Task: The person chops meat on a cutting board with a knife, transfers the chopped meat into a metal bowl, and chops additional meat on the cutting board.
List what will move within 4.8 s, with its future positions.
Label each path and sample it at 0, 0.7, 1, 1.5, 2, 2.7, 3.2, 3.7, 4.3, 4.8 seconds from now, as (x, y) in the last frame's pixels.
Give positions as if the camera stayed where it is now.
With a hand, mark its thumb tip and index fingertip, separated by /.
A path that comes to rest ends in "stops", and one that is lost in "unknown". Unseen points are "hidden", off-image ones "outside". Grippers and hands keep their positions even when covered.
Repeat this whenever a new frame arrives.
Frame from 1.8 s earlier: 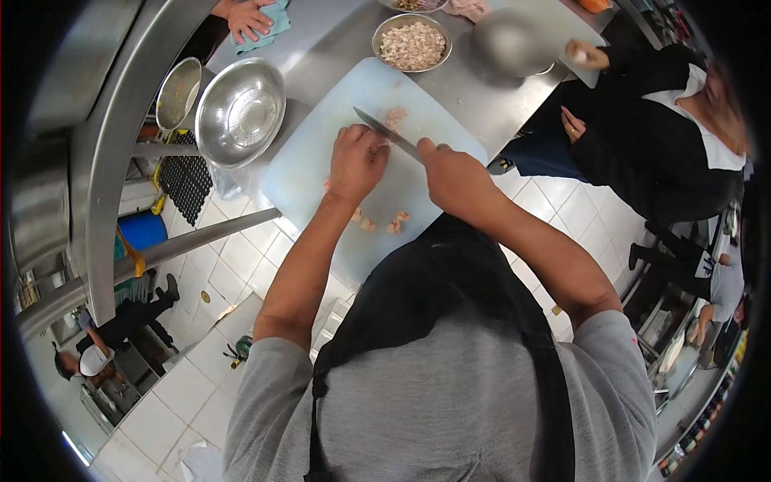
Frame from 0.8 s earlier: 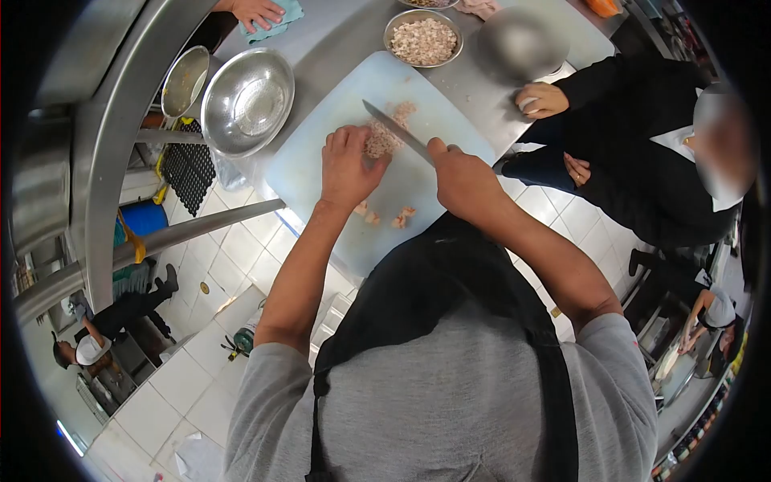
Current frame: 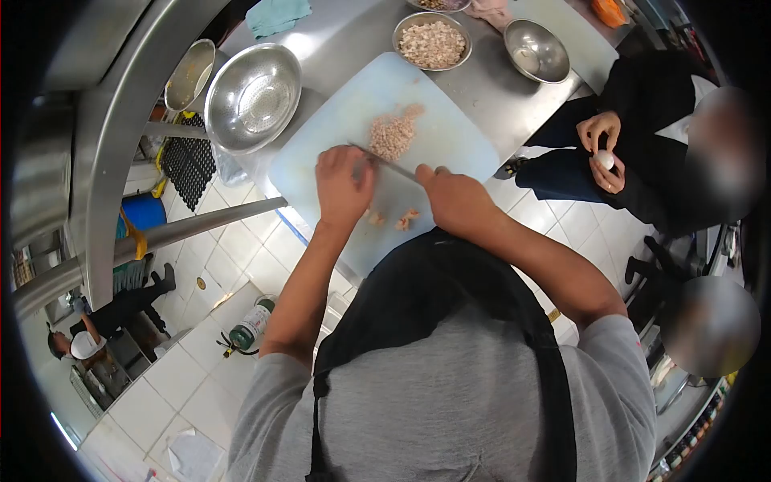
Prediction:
steel cleaver knife: (393, 167) (460, 130) (403, 147) (438, 88) (522, 61) (559, 78) (439, 100) (438, 96) (431, 106) (433, 105)
orange-pink meat pieces: (340, 182) (340, 182) (340, 182) (340, 182) (340, 182) (340, 182) (339, 186) (374, 162) (418, 134) (420, 139)
left hand: (368, 164)/(364, 154) (391, 136)/(359, 121) (388, 124)/(349, 117) (412, 48)/(380, 29) (420, 1)/(418, 3) (476, 77)/(477, 76) (339, 178)/(318, 175) (379, 156)/(369, 161) (415, 140)/(414, 140) (421, 140)/(415, 141)
right hand: (439, 194)/(433, 182) (468, 149)/(475, 145) (420, 165)/(421, 154) (447, 119)/(455, 106) (531, 92)/(528, 88) (567, 103)/(562, 100) (488, 125)/(479, 113) (483, 121)/(475, 110) (478, 125)/(466, 114) (479, 121)/(469, 113)

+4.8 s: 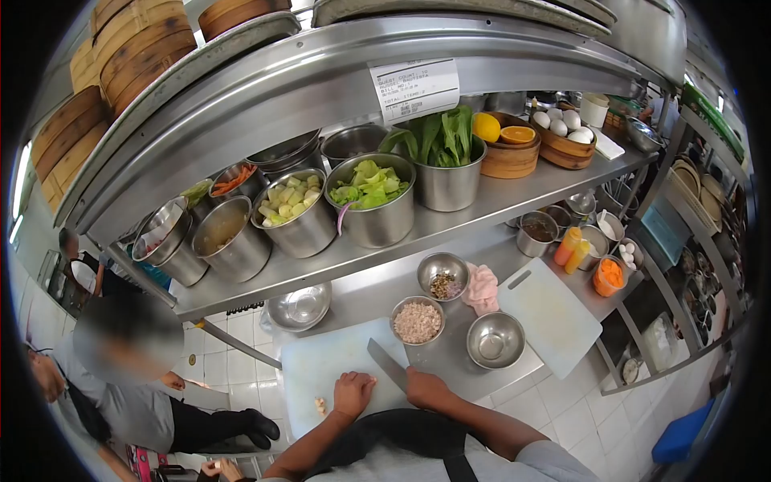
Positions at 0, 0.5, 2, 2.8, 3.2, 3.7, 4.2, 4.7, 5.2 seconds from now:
steel cleaver knife: (389, 365) (392, 367) (381, 373) (387, 366) (382, 376) (379, 374) (372, 370) (374, 372) (377, 379)
right hand: (414, 386)/(413, 379) (412, 387)/(413, 375) (403, 389)/(407, 380) (414, 384)/(414, 375) (414, 392)/(412, 387) (410, 390)/(408, 384) (407, 389)/(401, 380) (405, 389)/(401, 381) (402, 396)/(403, 388)

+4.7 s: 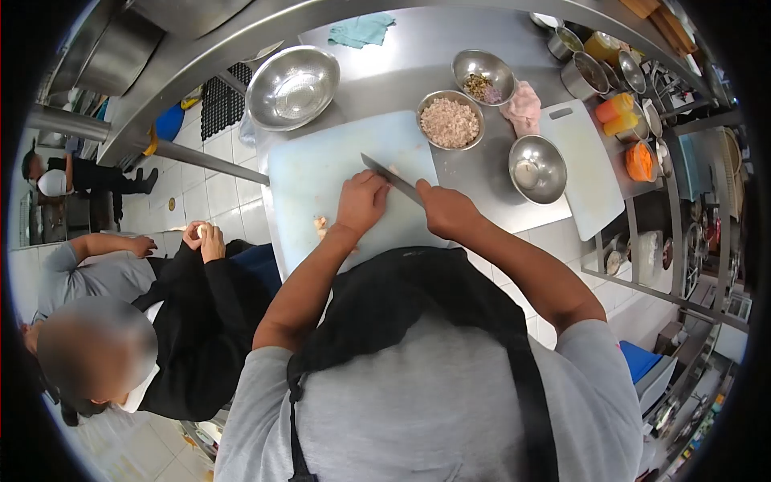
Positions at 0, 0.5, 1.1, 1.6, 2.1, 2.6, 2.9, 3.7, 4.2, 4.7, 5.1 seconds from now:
steel cleaver knife: (395, 180) (399, 189) (415, 200) (418, 204) (414, 207) (397, 192) (387, 185) (388, 193) (382, 190) (387, 198) (383, 197)
orange-pink meat pieces: (388, 182) (375, 196) (380, 199) (385, 200) (382, 200) (383, 198) (380, 197) (387, 181) stops
left hand: (384, 190)/(385, 185) (374, 206)/(373, 192) (366, 201)/(365, 190) (378, 206)/(374, 197) (378, 205)/(374, 198) (379, 203)/(375, 198) (377, 203)/(374, 198) (377, 201)/(378, 197) (377, 199)/(378, 196) (376, 203)/(373, 200) (370, 203)/(372, 200)
right hand: (434, 206)/(430, 195) (429, 216)/(431, 204) (443, 227)/(446, 213) (439, 229)/(440, 216) (432, 230)/(434, 222) (416, 218)/(419, 208) (406, 209)/(413, 197) (429, 219)/(424, 210) (427, 210)/(422, 203) (431, 223)/(426, 214) (428, 218)/(421, 207)

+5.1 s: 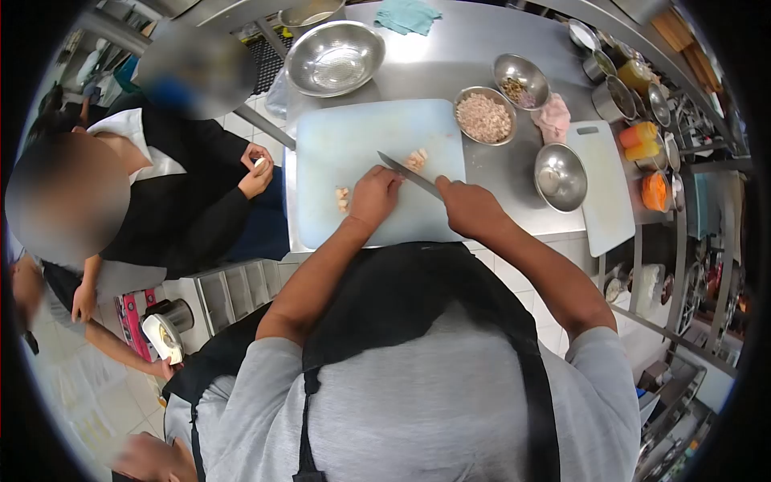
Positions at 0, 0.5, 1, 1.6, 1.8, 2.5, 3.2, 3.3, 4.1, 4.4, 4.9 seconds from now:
pale meat chunks: (342, 198) hidden hidden (398, 181) (399, 183) (395, 185) (403, 173) stops
left hand: (397, 181)/(398, 179) (346, 192)/(341, 187) (396, 182)/(395, 178) (392, 182)/(394, 177) (390, 182)/(393, 179) (388, 183)/(391, 180) (394, 181)/(399, 170) (395, 181)/(400, 172) (395, 178)/(395, 173) stops
right hand: (453, 204)/(447, 192) (442, 213)/(441, 195) (450, 199)/(451, 181) (453, 210)/(458, 198) (455, 212)/(459, 200) (431, 204)/(435, 191) (454, 197)/(451, 188) (450, 201)/(447, 192) (451, 199)/(447, 188) (451, 205)/(445, 191) (448, 198)/(443, 188)

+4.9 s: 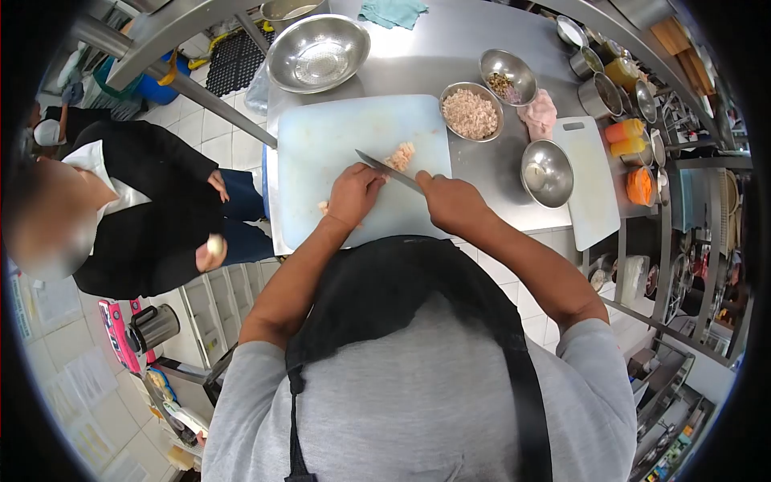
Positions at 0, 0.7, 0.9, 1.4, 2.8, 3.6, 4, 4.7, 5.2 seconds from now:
steel cleaver knife: (390, 172) (395, 182) (397, 180) (400, 181) (390, 183) (378, 201) (396, 180) (395, 183) (402, 171)
small pink meat chunks: (347, 219) (354, 222) (369, 197) (381, 188) (376, 195) hidden hidden hidden hidden
left hand: (382, 180)/(381, 176) (353, 223)/(351, 212) (362, 200)/(360, 193) (380, 188)/(380, 185) (373, 198)/(372, 195) (324, 210)/(322, 198) (326, 197)/(323, 184) (367, 190)/(370, 186) (365, 187)/(370, 181)
right hand: (436, 198)/(430, 187) (426, 210)/(430, 196) (428, 209)/(433, 194) (432, 210)/(437, 197) (433, 211)/(428, 201) (414, 224)/(417, 211) (428, 209)/(432, 195) (436, 210)/(433, 199) (437, 207)/(440, 195)

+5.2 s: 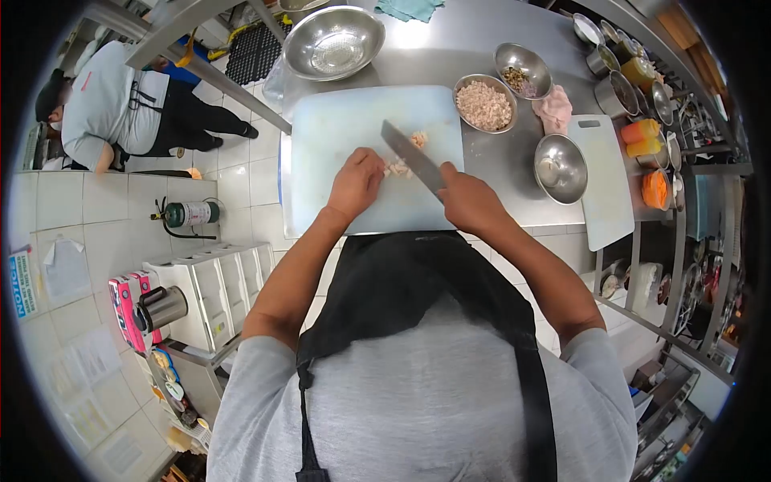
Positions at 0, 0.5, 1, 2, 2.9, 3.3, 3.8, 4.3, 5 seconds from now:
steel cleaver knife: (413, 158) (408, 170) (391, 176) (399, 162) (399, 168) (398, 171) (384, 165) (374, 170) (382, 161)
left hand: (377, 173)/(382, 167) (378, 183)/(383, 177) (377, 184)/(378, 181) (374, 176)/(379, 168) (372, 185)/(372, 172) (368, 180)/(364, 173) (356, 173)/(356, 166) stops
right hand: (447, 194)/(450, 183) (442, 202)/(446, 190) (438, 204)/(431, 190) (444, 191)/(439, 179) (433, 196)/(436, 185) (430, 200)/(435, 188) (414, 194)/(419, 182) (400, 200)/(406, 184) (409, 191)/(414, 179)

